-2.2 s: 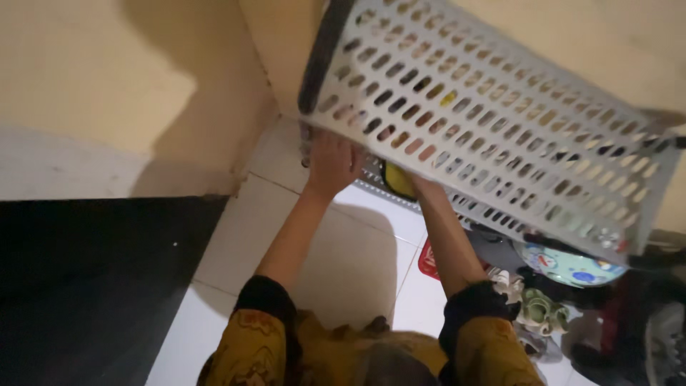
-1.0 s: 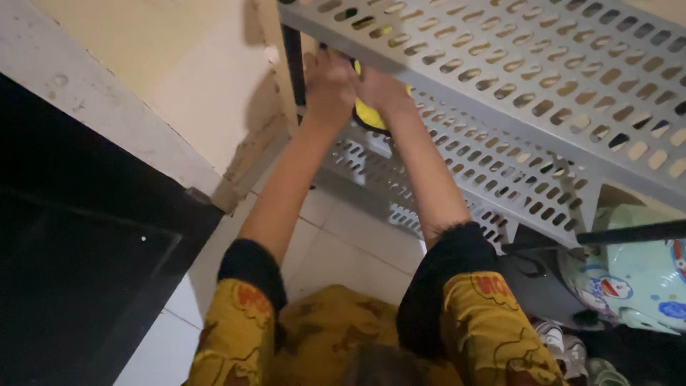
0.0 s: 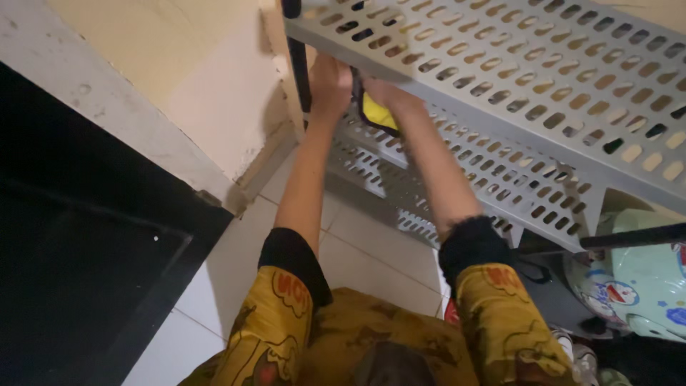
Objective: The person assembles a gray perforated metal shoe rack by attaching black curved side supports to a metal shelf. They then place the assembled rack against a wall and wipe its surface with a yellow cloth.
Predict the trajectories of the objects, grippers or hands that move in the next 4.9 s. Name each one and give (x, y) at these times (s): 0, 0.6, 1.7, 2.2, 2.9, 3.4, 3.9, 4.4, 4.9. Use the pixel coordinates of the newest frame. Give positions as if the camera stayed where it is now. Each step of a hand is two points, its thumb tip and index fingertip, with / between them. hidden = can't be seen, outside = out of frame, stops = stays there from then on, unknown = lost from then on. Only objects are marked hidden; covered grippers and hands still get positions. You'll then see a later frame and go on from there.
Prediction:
yellow and gray cloth: (378, 107) (389, 116) (426, 126) (428, 134) (421, 119) (408, 124) (416, 128) (394, 114) (392, 117)
left hand: (344, 55)/(341, 46) (339, 68)/(337, 61) (343, 64)/(345, 55) (344, 68)/(344, 63) (349, 66)/(346, 50) (347, 53)/(343, 45) (347, 46)/(349, 48) (345, 43)/(351, 50) (350, 65)/(344, 57)
right hand: (362, 67)/(362, 56) (360, 79)/(364, 57) (387, 98)/(398, 70) (392, 107)/(402, 96) (380, 87)/(396, 54) (370, 101)/(378, 77) (376, 99)/(378, 79) (364, 84)/(369, 66) (341, 85)/(354, 70)

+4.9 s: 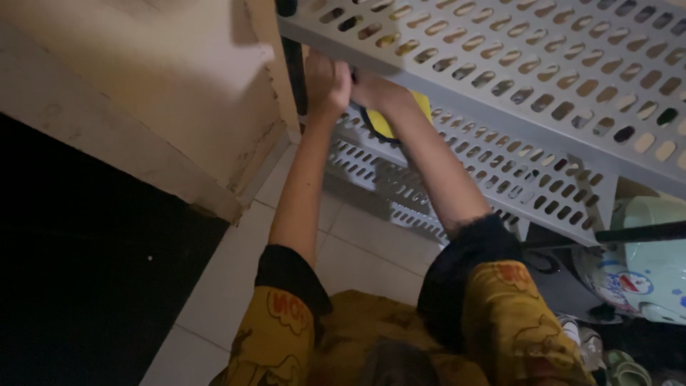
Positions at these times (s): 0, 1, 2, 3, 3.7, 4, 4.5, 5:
yellow and gray cloth: (392, 114) (430, 116) (507, 182) (433, 190) (507, 214) (425, 182) (497, 212) (429, 185)
left hand: (345, 61)/(338, 53) (340, 64)/(339, 45) (375, 140)/(380, 123) (360, 174)/(348, 145) stops
right hand: (337, 83)/(348, 66) (387, 106)/(394, 83) (457, 187)/(470, 137) (397, 164)/(411, 150) (482, 174)/(490, 160) (392, 148)/(406, 131) (475, 171)/(482, 160) (399, 156)/(413, 145)

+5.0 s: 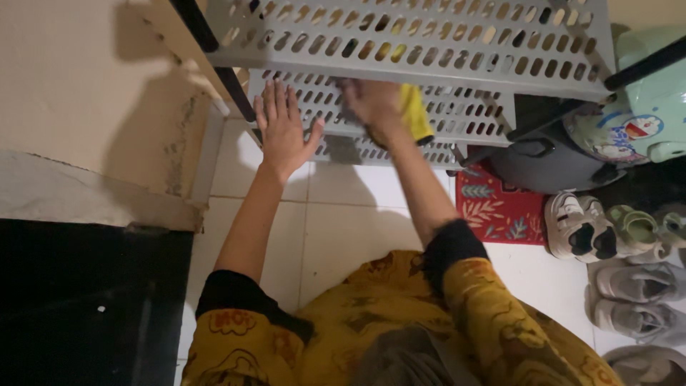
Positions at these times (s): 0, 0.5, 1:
yellow and gray cloth: (393, 107) (457, 121) (391, 118)
right hand: (350, 85)/(361, 68) (421, 131)/(431, 101) (352, 143)/(361, 105)

